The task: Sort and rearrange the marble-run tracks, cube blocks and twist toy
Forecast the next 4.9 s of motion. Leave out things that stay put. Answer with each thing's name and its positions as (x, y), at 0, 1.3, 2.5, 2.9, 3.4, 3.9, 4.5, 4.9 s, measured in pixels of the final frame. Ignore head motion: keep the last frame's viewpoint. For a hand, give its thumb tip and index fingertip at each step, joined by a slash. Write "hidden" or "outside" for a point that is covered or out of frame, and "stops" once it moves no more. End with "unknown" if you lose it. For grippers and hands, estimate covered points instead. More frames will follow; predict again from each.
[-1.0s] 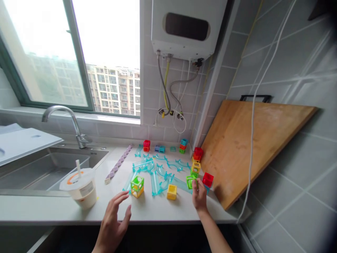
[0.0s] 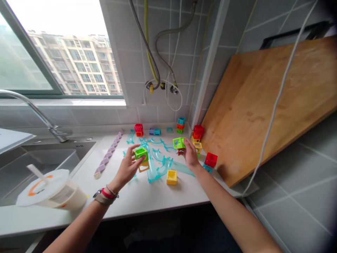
green cube block: (179, 144) (178, 145) (172, 149) (169, 150) (163, 155) (164, 155) (165, 152) (163, 153)
green cube block: (141, 154) (146, 154) (149, 155) (150, 156) stops
yellow cube block: (144, 165) (149, 166) (149, 171) (150, 172) (152, 173) (153, 174) (153, 174) (151, 172)
left hand: (145, 157)/(141, 147) (150, 155)/(145, 145) (151, 150)/(153, 149) (152, 150)/(153, 150) (156, 154)/(154, 151) (149, 150)/(154, 151) (151, 149)/(155, 151) (148, 148)/(152, 150)
right hand: (185, 140)/(183, 144) (181, 142)/(173, 147) (173, 146)/(173, 146) (167, 153)/(169, 146) (164, 156)/(163, 153) (165, 154)/(164, 154) (165, 157)/(166, 148) (164, 160)/(165, 147)

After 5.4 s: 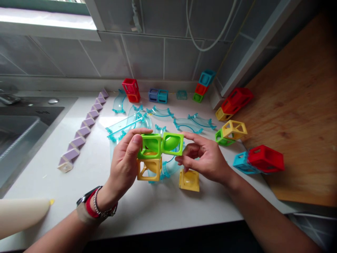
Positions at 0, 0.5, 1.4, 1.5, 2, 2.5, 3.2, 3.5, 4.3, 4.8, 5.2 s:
green cube block: (172, 144) (178, 147) (178, 148) (178, 149) (176, 150) (173, 153) (166, 141) (172, 147) (145, 118) (163, 138) (132, 113)
green cube block: (150, 146) (149, 146) (155, 149) (155, 149) (153, 149) (153, 152) (142, 145) (147, 152) (128, 130) (140, 152) (126, 135)
yellow cube block: (150, 169) (147, 170) (153, 172) (152, 172) (152, 172) (151, 176) (153, 167) (161, 174) (144, 149) (171, 163) (191, 137)
left hand: (141, 134)/(152, 134) (140, 132)/(153, 133) (139, 144)/(152, 133) (140, 143)/(152, 135) (141, 139)/(153, 131) (146, 138)/(155, 141) (150, 141)/(146, 127) (157, 152)/(154, 130) (134, 125)/(148, 124) (160, 160)/(147, 134) (116, 119)/(138, 120)
right hand: (178, 162)/(175, 135) (183, 162)/(178, 135) (183, 156)/(179, 134) (182, 156)/(178, 134) (180, 158)/(177, 137) (177, 164)/(176, 141) (187, 154)/(177, 137) (165, 195)/(169, 164) (176, 160)/(180, 161) (169, 175)/(175, 162) (192, 144)/(187, 133)

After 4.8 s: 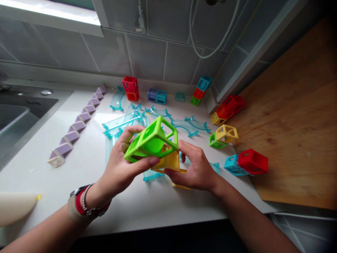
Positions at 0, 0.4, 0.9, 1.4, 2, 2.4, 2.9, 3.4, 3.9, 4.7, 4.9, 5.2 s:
green cube block: (161, 137) (132, 111) (151, 125) (169, 106) (190, 108) (189, 108) (189, 108) (189, 108) (191, 108) (180, 93) stops
green cube block: (138, 149) (124, 132) (133, 134) (153, 107) (183, 105) (182, 108) (182, 108) (182, 108) (184, 106) (174, 91) stops
yellow cube block: (166, 161) (187, 138) (187, 134) (175, 143) (174, 144) (169, 148) (167, 149) (162, 157) (164, 157) (166, 153) (165, 154) (176, 141)
small clear teal square piece: (180, 98) (180, 98) (180, 98) (180, 98) (180, 98) (180, 98) (170, 98) (174, 133) hidden hidden hidden hidden
left hand: (156, 158)/(145, 132) (116, 115)/(137, 118) (151, 140)/(140, 122) (169, 115)/(160, 101) (187, 113)/(185, 103) (180, 99)/(181, 95) (176, 99)/(171, 99) (179, 140)/(176, 138) (192, 111)/(188, 101) (178, 95)/(176, 89) (178, 94)/(174, 89) (185, 87)/(179, 81)
right hand: (164, 173)/(170, 161) (187, 144)/(183, 134) (187, 139)/(184, 131) (177, 150)/(172, 136) (173, 157)/(171, 139) (168, 160)/(166, 141) (166, 162)/(165, 142) (162, 170)/(160, 153) (164, 172)/(160, 151) (165, 166)/(164, 147) (165, 167)/(163, 149) (176, 151)/(174, 132)

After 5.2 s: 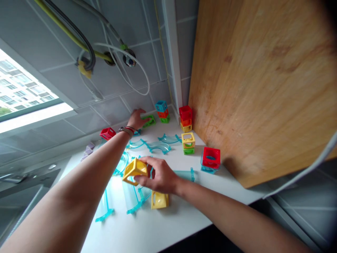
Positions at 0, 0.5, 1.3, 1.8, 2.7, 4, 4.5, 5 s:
yellow cube block: (135, 171) (140, 157) (129, 182) (137, 184) (140, 186) (139, 194) (141, 194) (135, 191)
yellow cube block: (160, 200) (160, 200) (158, 200) (159, 171) (154, 182) (154, 186) (156, 187) (151, 185)
left hand: (150, 116)/(145, 113) (135, 165)/(131, 148) (123, 189)/(122, 175) (127, 188)/(132, 181) (132, 190)/(137, 174) (146, 204)/(140, 184) (146, 204)/(143, 185) (144, 201)/(139, 182)
right hand: (133, 181)/(135, 164) (138, 169)/(140, 150) (165, 216)/(156, 195) (165, 181)/(160, 169) (156, 196)/(150, 172) (155, 206)/(152, 175) (157, 205)/(152, 177) (156, 203)/(154, 171)

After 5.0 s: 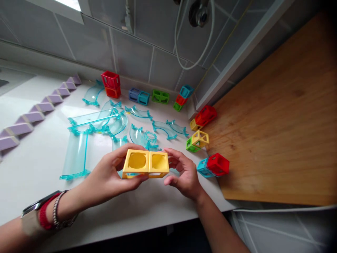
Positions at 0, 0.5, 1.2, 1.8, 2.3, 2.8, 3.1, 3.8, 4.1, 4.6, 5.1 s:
yellow cube block: (136, 163) (147, 186) (146, 185) (146, 185) (146, 185) (146, 185) (147, 183) (148, 183) (148, 180) (150, 180) (147, 179)
yellow cube block: (158, 164) (163, 187) (163, 188) (163, 188) (163, 188) (163, 188) (163, 186) (146, 201) (146, 195) (147, 193) (144, 192)
yellow cube block: (201, 139) (201, 139) (190, 133) (175, 144) (194, 189) (200, 188) (193, 182) (185, 182) (169, 179) (166, 182) (161, 185)
green cube block: (192, 145) (192, 145) (184, 140) (137, 142) (127, 139) (119, 139) stops
left hand: (147, 178)/(146, 155) (150, 198)/(156, 180) (140, 166)/(143, 164) (135, 153)/(135, 136) (131, 148)/(131, 123) (154, 203)/(162, 186) (152, 195)/(156, 177) (145, 201)/(145, 165) (147, 200)/(151, 165) (149, 202)/(154, 164) (152, 201)/(154, 160)
right hand: (166, 186)/(166, 151) (188, 171)/(180, 171) (191, 140)/(184, 126) (175, 143)/(180, 142) (202, 189)/(196, 186) (207, 189)/(199, 184) (189, 196)/(192, 177) (179, 195)/(186, 174) (166, 191)/(174, 174) (161, 194)/(167, 179) (157, 199)/(165, 174)

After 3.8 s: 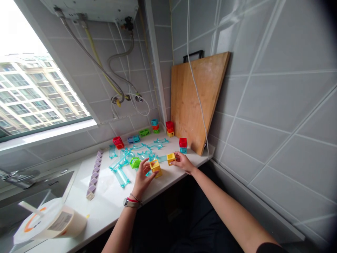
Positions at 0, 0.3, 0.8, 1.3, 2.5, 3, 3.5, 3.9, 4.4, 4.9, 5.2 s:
yellow cube block: (171, 158) (167, 164) (167, 167) (164, 168) stops
yellow cube block: (171, 134) (171, 134) (171, 134) (171, 134) (171, 134) (171, 134) (167, 135) (141, 154) (139, 164) (143, 163) (143, 163)
red and orange cube stack: (170, 126) (170, 126) (170, 126) (170, 126) (170, 126) (169, 128) (167, 128) (142, 140) (153, 132) (174, 137) (174, 136)
left hand: (157, 172)/(150, 159) (159, 174)/(153, 159) (161, 175)/(153, 159) (162, 175)/(154, 158) (156, 170)/(150, 159) (141, 167)/(145, 163) (139, 166)/(143, 164) (145, 166)/(134, 159) (140, 165)/(138, 162) (145, 166)/(140, 160) (146, 166)/(140, 159)
right hand: (170, 163)/(172, 156) (169, 170)/(168, 161) (167, 173)/(167, 165) (166, 176)/(164, 163) (167, 150)/(165, 145) (167, 127)/(169, 122) (165, 130)/(164, 123) (141, 146)/(136, 134) (152, 137)/(149, 128) (172, 138)/(171, 133) (161, 135)/(161, 129)

